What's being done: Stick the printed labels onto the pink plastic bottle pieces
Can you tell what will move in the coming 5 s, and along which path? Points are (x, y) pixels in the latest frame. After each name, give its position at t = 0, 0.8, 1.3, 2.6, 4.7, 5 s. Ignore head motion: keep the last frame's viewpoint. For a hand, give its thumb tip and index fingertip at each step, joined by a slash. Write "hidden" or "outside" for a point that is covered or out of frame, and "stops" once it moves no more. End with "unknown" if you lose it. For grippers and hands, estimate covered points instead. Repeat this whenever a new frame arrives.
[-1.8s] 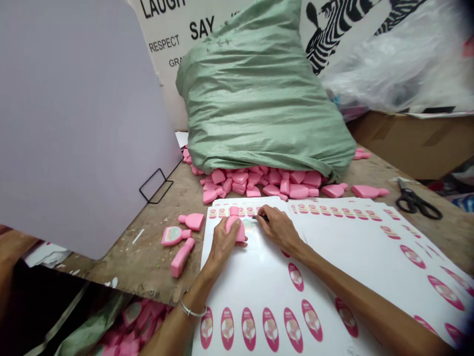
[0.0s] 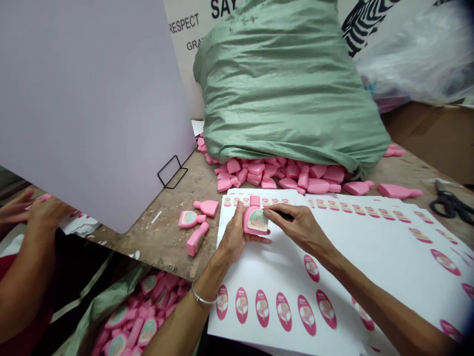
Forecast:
black tweezers: (283, 215) (278, 211) (283, 204) (304, 247) outside (391, 284)
pink plastic bottle piece: (256, 219) (255, 217) (253, 216) (170, 236) stops
pink plastic bottle piece: hidden hidden hidden (259, 241) (235, 262) (237, 262)
white sheet of printed labels: (273, 262) (273, 262) (273, 262) (273, 262) (401, 274) (401, 274)
green printed label: (258, 221) (256, 219) (255, 218) (169, 235) stops
left hand: (244, 200)/(264, 209) (250, 203)/(264, 209) (267, 222)/(264, 211) (264, 229)/(267, 231) (245, 255)/(238, 250) (243, 257)/(238, 250)
right hand: (266, 213)/(262, 213) (264, 210)/(261, 209) (268, 206)/(271, 199) (294, 251)/(296, 252) outside (383, 281)/(378, 279)

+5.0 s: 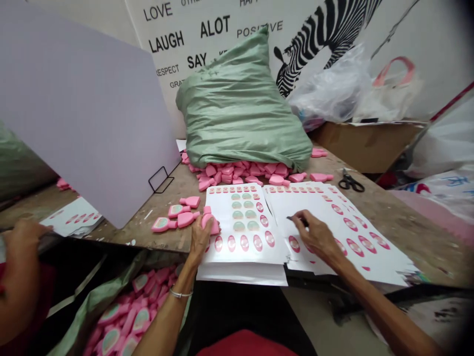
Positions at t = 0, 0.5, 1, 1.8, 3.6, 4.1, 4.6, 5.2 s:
black tweezers: (298, 221) (261, 221) (261, 222) (263, 221) (257, 217) (254, 217) (253, 216) (278, 180)
pink plastic bottle piece: (210, 223) (235, 222) (236, 225) (240, 219) (236, 214) (234, 212) (232, 210) (207, 214)
green printed label: (253, 225) (253, 225) (253, 225) (252, 224) (241, 220) (238, 220) (237, 218) (209, 222)
left hand: (213, 217)/(212, 218) (241, 219)/(240, 222) (242, 219)/(239, 223) (246, 215)/(246, 218) (225, 209)/(240, 215) unknown
right hand: (293, 219)/(294, 221) (260, 219)/(260, 221) (261, 220)/(261, 223) (259, 220)/(259, 221) (246, 217)/(245, 218) (244, 217)/(244, 216) (245, 216)/(245, 214) (267, 184)/(273, 180)

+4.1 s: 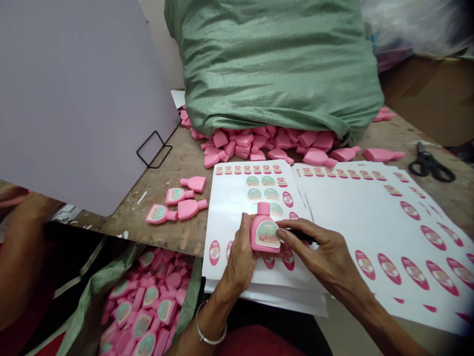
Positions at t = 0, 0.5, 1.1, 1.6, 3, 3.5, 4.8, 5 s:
black tweezers: (298, 234) (295, 232) (328, 162) (330, 189) (295, 219) (278, 235) (308, 177) (299, 156)
pink plastic bottle piece: (266, 231) (264, 230) (218, 226) (184, 218) stops
pink plastic bottle piece: hidden hidden (318, 152) (292, 199) (243, 238) (245, 239) (208, 229) (163, 217)
green printed label: (267, 234) (266, 231) (220, 231) hidden hidden (185, 223) hidden hidden
green printed label: hidden hidden (261, 227) (261, 227) (268, 225) (247, 241) (214, 232) (163, 216)
right hand: (280, 232)/(276, 227) (280, 230)/(278, 222) (309, 167)/(317, 160) (311, 200)/(304, 195) (276, 218)/(278, 218) (256, 233)/(254, 230) (290, 181)/(293, 173) (293, 160)/(296, 156)

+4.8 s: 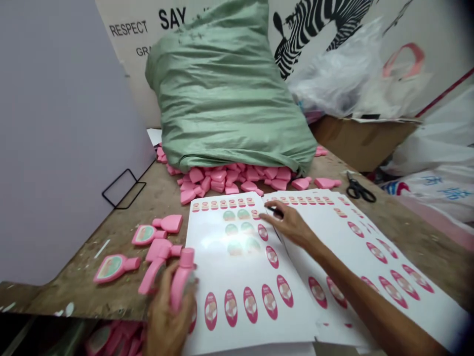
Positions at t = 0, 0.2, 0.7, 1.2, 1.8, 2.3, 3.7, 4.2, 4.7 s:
black tweezers: (275, 211) (265, 190) (285, 240) (266, 236) (263, 239) (285, 233) (262, 259) (252, 237) (259, 180)
pink plastic bottle piece: (182, 283) (127, 275) (122, 272) stops
pink plastic bottle piece: hidden hidden (262, 270) (238, 260) (243, 257) (241, 256) (237, 264) (229, 287) (148, 257)
green printed label: (190, 286) (126, 274) (122, 270) stops
green printed label: (253, 245) (253, 245) (253, 245) (253, 245) (251, 244) (261, 233) (236, 268) (228, 290) (187, 286)
left hand: (193, 280)/(185, 264) (164, 264)/(156, 244) (260, 289)/(253, 248) (246, 243)/(242, 242) (252, 245)/(248, 243) (246, 243)/(246, 245) (246, 272)/(242, 251) (241, 303)/(240, 270) (156, 243)/(127, 226)
right hand: (260, 216)/(262, 207) (261, 193)/(264, 189) (282, 247)/(280, 252) (264, 235)/(264, 237) (259, 240)/(263, 238) (269, 231)/(277, 236) (245, 257)/(247, 248) (238, 241)/(239, 228) (252, 175)/(259, 181)

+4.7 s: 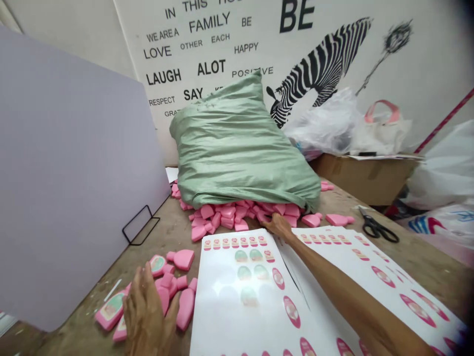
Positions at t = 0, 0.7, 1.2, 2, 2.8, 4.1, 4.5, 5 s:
black tweezers: (268, 218) (269, 281) (267, 290) (269, 306) (265, 309) (260, 299) (303, 213) (300, 230)
pink plastic bottle piece: (161, 300) (157, 334) stops
pink plastic bottle piece: hidden (227, 313) (238, 311) (236, 314) (236, 314) (237, 318) (167, 287) (173, 297)
green printed label: (199, 337) (154, 333) stops
green printed label: (249, 296) (249, 296) (249, 296) (243, 311) (240, 315) (237, 316) (169, 284) hidden
left hand: (171, 283)/(147, 262) (234, 296)/(233, 298) (242, 295)/(243, 299) (218, 293)/(242, 294) (244, 310)/(243, 294) (237, 304)/(241, 299) (174, 277)/(170, 273) (231, 269)/(231, 262)
right hand: (262, 213)/(269, 218) (265, 277)/(266, 278) (261, 289)/(265, 294) (248, 305)/(245, 299) (247, 309)/(245, 299) (244, 323)/(244, 283) (284, 222)/(292, 223) (284, 234)/(290, 234)

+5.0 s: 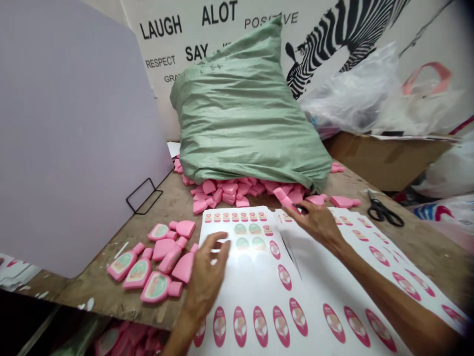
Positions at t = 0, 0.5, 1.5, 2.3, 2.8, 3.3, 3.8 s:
black tweezers: (301, 209) (285, 249) (269, 239) (282, 233) (279, 251) (277, 253) (273, 252)
pink plastic bottle piece: (284, 200) (241, 264) (252, 253) (249, 252) (248, 249) (247, 251) (245, 252)
green printed label: (258, 243) (258, 243) (258, 242) (263, 234) (252, 251) (249, 255) (248, 254)
left hand: (228, 239)/(228, 234) (249, 248)/(244, 250) (252, 239)/(254, 244) (249, 238)/(252, 244) (230, 232)/(252, 236) (228, 234)/(255, 241) (248, 245)/(254, 241)
right hand: (284, 211)/(290, 212) (274, 252)/(269, 245) (264, 240)/(269, 240) (269, 230)/(278, 237) (261, 248)/(257, 244) (258, 251)/(257, 249) (256, 249)/(255, 247)

